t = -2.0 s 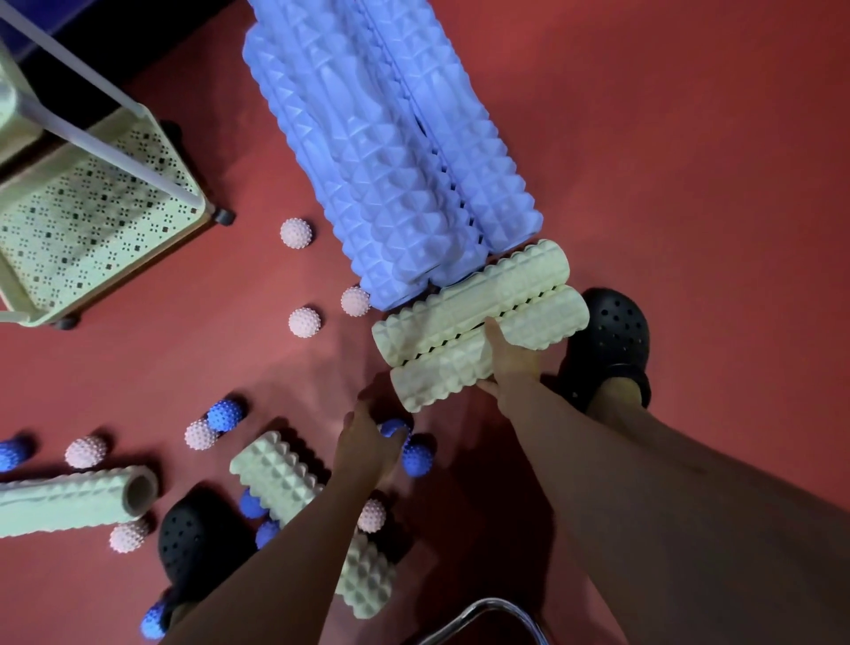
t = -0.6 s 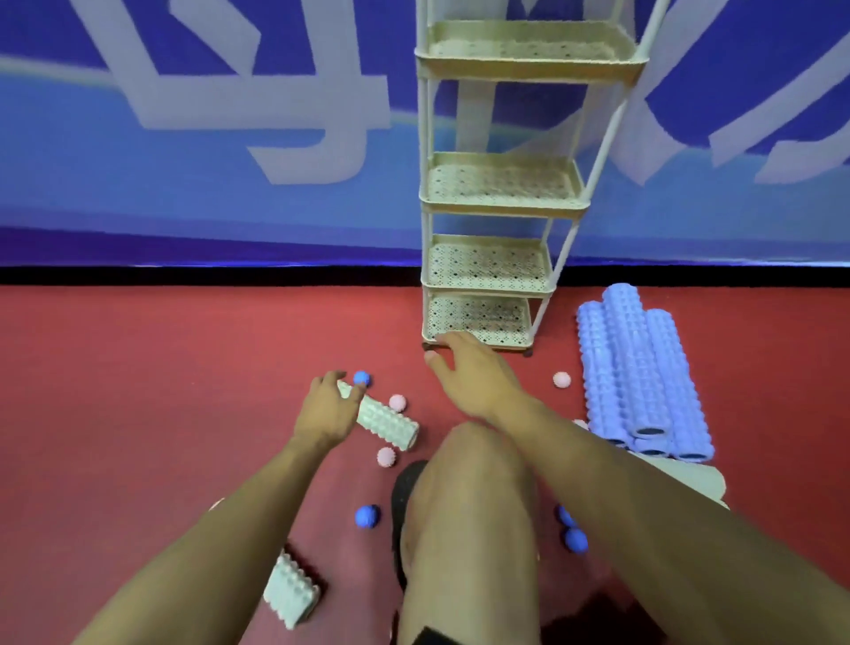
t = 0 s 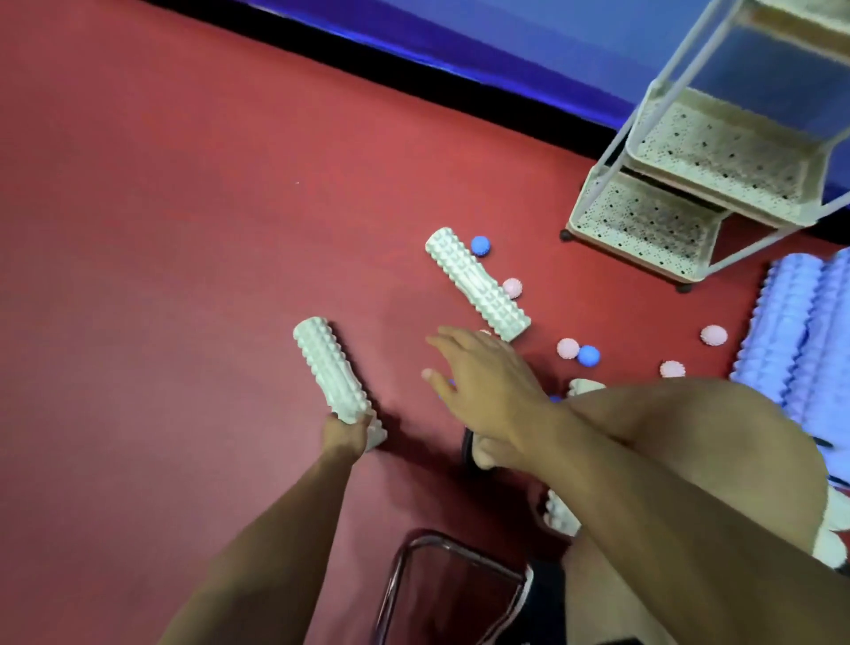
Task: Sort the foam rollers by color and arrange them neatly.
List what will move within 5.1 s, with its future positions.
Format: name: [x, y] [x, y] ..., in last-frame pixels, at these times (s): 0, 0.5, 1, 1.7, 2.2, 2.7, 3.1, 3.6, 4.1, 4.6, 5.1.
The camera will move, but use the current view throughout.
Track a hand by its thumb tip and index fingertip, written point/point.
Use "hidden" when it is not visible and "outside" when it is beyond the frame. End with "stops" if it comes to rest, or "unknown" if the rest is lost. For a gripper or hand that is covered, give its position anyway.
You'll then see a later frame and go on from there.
white foam roller: [716, 492] [716, 492] [716, 492] [716, 492] [716, 492] [716, 492] [716, 492] [716, 492] [752, 493] [775, 499] [775, 499]
white foam roller: [339, 382] [334, 371] [372, 328] hidden hidden outside outside [775, 553] [769, 539] [788, 541] [795, 544]
left hand: [371, 419]/[364, 426] [380, 421]/[366, 418] [415, 367]/[417, 374] outside outside outside [801, 544]/[783, 518] [745, 503]/[726, 474] [731, 483]/[725, 457] [742, 483]/[726, 468] outside/[849, 436]
right hand: [429, 366]/[430, 331] [427, 362]/[429, 332] [446, 339]/[451, 310] outside outside outside outside/[811, 585] [773, 526]/[744, 545] [770, 511]/[745, 534] [796, 532]/[770, 539] outside

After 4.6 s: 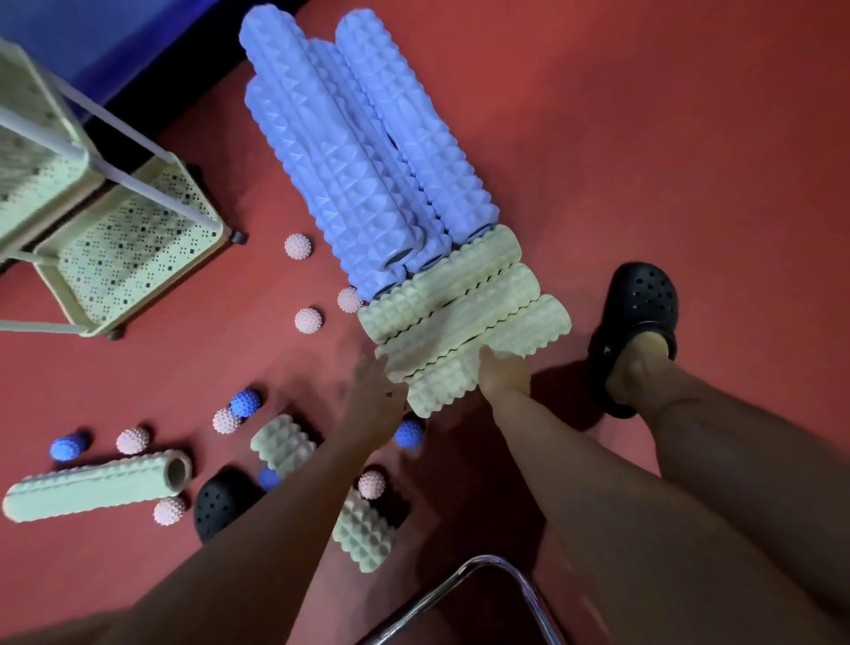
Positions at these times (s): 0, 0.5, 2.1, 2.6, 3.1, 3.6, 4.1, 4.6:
white foam roller: [489, 355] [473, 376] stops
white foam roller: [97, 485] [97, 485] [91, 491] [85, 487] outside hidden hidden [508, 428]
left hand: [396, 387]/[390, 373] [275, 465]/[254, 405] [69, 495]/[100, 500] [109, 491]/[117, 493] outside unknown
right hand: [484, 343]/[491, 356] [346, 425]/[370, 363] outside outside outside unknown

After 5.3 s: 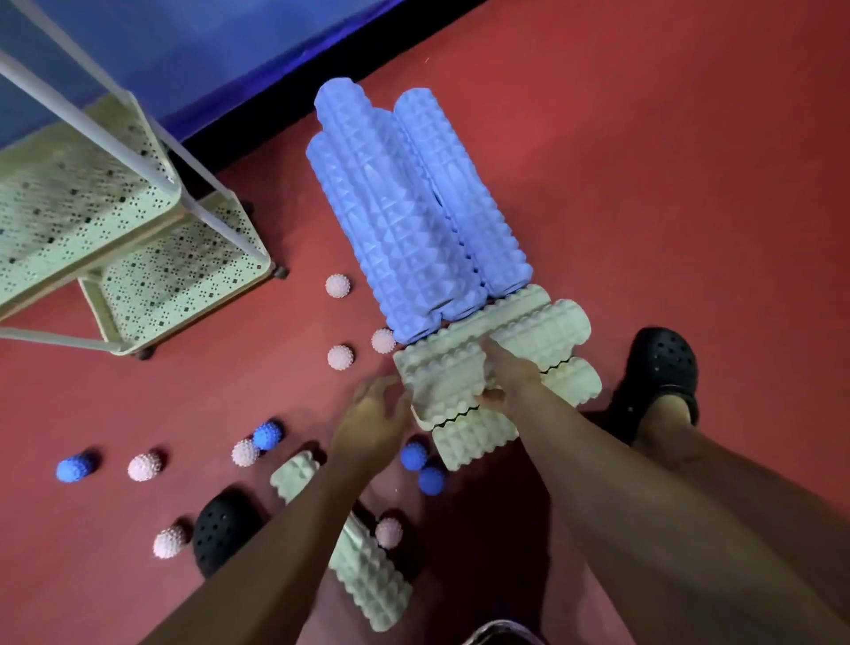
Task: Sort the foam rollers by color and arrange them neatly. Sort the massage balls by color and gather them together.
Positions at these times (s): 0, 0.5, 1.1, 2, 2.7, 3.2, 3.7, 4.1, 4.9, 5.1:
white foam roller: [345, 543] [345, 543] [342, 536] [337, 528] [530, 443] [510, 401] [513, 400] [487, 410] stops
left hand: [409, 393]/[397, 381] [380, 422]/[370, 410] [338, 492]/[314, 514] [333, 487]/[333, 477] [449, 417]/[431, 396] [418, 396]/[408, 387] [397, 417]/[380, 392] [339, 516]/[316, 460] outside outside
right hand: [471, 340]/[482, 369] [462, 344]/[475, 373] [362, 497]/[377, 473] [330, 533]/[340, 496] [525, 424]/[525, 438] [499, 367]/[517, 400] [504, 394]/[507, 415] [453, 479]/[466, 420] outside outside/[198, 613]

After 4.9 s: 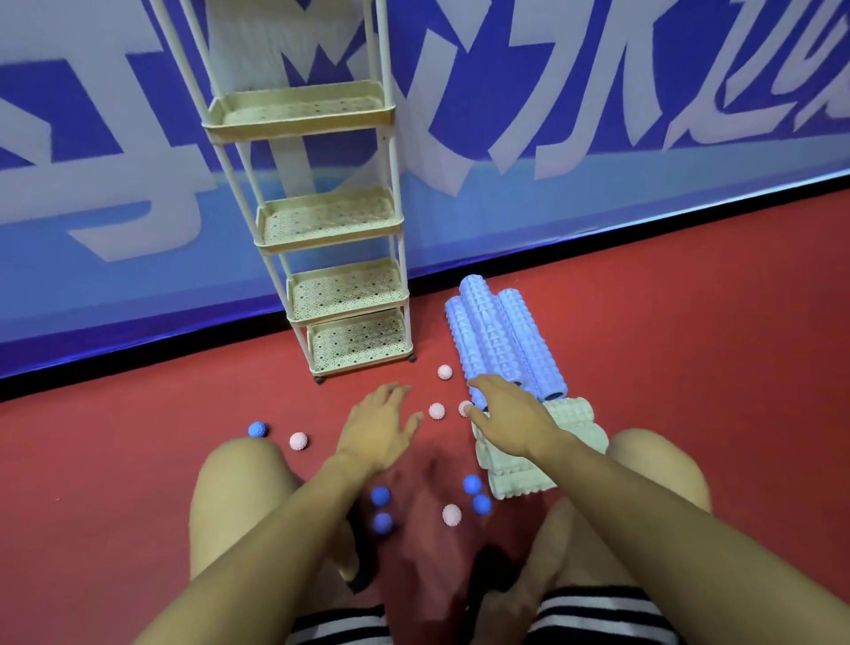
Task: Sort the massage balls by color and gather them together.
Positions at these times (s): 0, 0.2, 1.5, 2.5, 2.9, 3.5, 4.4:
pink spiky massage ball: [445, 372] [445, 372] [443, 371] [405, 422] stops
pink spiky massage ball: [437, 411] [437, 411] [443, 411] [369, 422] stops
pink spiky massage ball: [465, 408] [465, 408] [465, 408] [456, 407] [452, 406] [396, 381] [400, 444]
left hand: [419, 413]/[407, 387] [408, 404]/[397, 378] [447, 413]/[443, 403] [369, 412]/[363, 404] [360, 407]/[350, 406] [333, 399]/[324, 387] [365, 468]/[354, 465]
right hand: [466, 402]/[469, 379] [449, 395]/[452, 372] [442, 375]/[438, 365] [447, 418]/[441, 402] [446, 410]/[444, 398] [384, 395]/[393, 367] [387, 449]/[397, 447]

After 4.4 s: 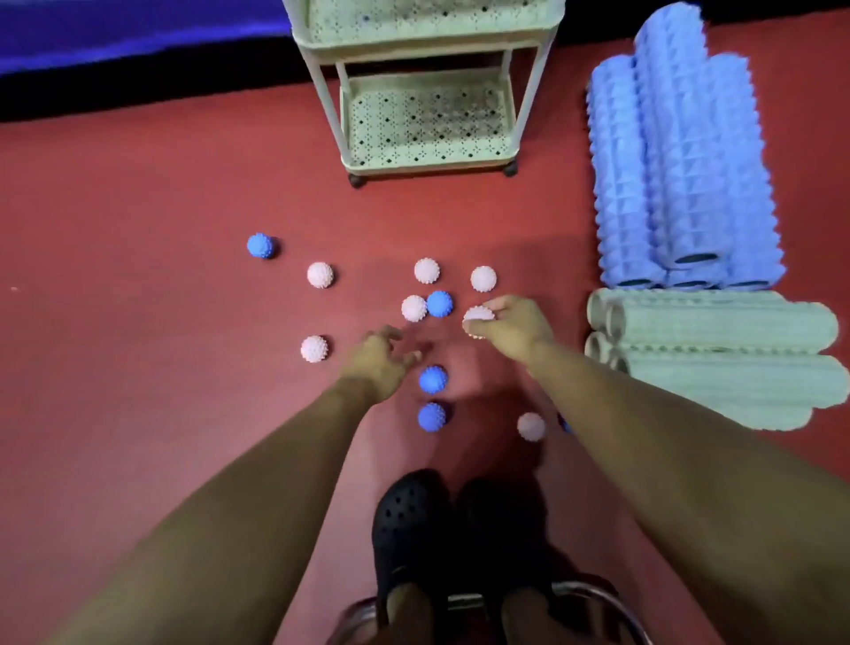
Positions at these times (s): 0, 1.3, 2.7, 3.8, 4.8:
pink spiky massage ball: [483, 278] [469, 278] [475, 307] stops
pink spiky massage ball: [426, 270] [426, 270] [435, 293] stops
pink spiky massage ball: [478, 321] [470, 314] [478, 337] stops
pink spiky massage ball: [414, 309] hidden [434, 327] stops
pink spiky massage ball: [315, 348] [315, 348] [315, 348] [395, 309] [410, 309]
blue spiky massage ball: [440, 303] [440, 303] [456, 325] stops
blue spiky massage ball: [433, 379] [433, 379] [444, 350] stops
left hand: [419, 354]/[401, 339] [426, 278]/[406, 255] [438, 304]/[427, 272] [406, 312]/[390, 305] [436, 429]/[432, 401]
right hand: [459, 332]/[474, 327] [466, 281]/[470, 263] [476, 310]/[490, 285] [500, 331]/[506, 317] [575, 433]/[573, 413]

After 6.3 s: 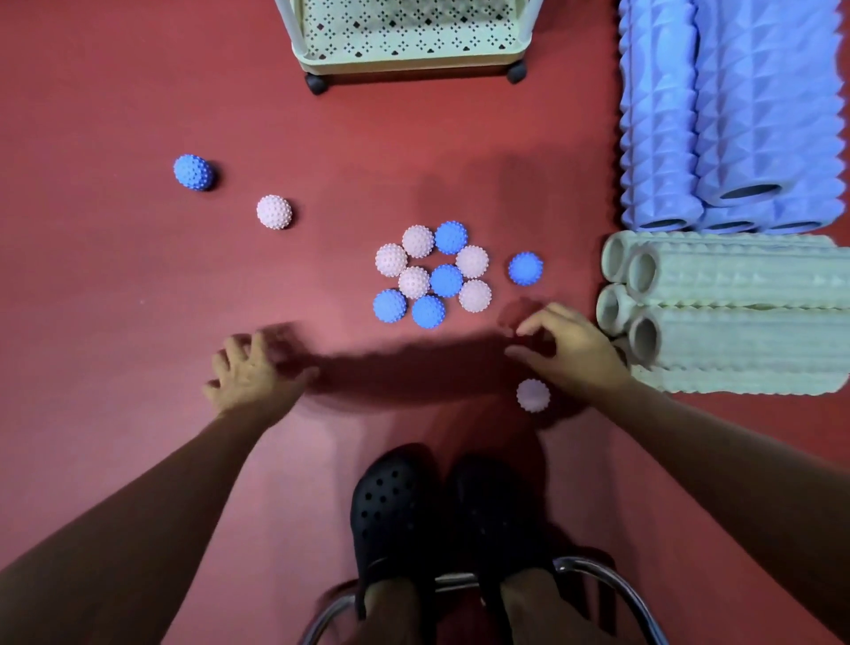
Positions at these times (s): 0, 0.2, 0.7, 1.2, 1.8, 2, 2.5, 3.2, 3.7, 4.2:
pink spiky massage ball: [274, 211] [274, 211] [274, 211] [274, 211] [274, 211] [274, 211] [259, 202] [338, 187] [515, 249] [504, 253]
pink spiky massage ball: [533, 395] [533, 395] [466, 344] [457, 327] stops
blue spiky massage ball: [194, 172] [194, 172] [194, 172] [194, 172] [194, 172] [194, 172] [195, 169] [308, 190] [410, 194] [443, 209]
blue spiky massage ball: [526, 269] [526, 269] [526, 269] [526, 269] [478, 224] [477, 225] [486, 231] stops
blue spiky massage ball: hidden [271, 406] [328, 304] [364, 276] stops
left hand: [319, 372]/[263, 347] [299, 423]/[266, 394] [341, 305]/[325, 299] [368, 281]/[357, 267] [304, 240]/[272, 220] [286, 223]/[248, 188] [281, 205]/[259, 198] [350, 192]/[341, 196] [418, 189]/[411, 167] [441, 221]/[446, 184]
right hand: [506, 350]/[521, 336] [516, 415]/[533, 386] [463, 342]/[465, 346] [505, 262]/[519, 286] [470, 234]/[481, 215] [473, 229]/[478, 211] [390, 213]/[398, 189] [372, 240]/[378, 183] [495, 243]/[526, 234] [494, 255]/[514, 235]

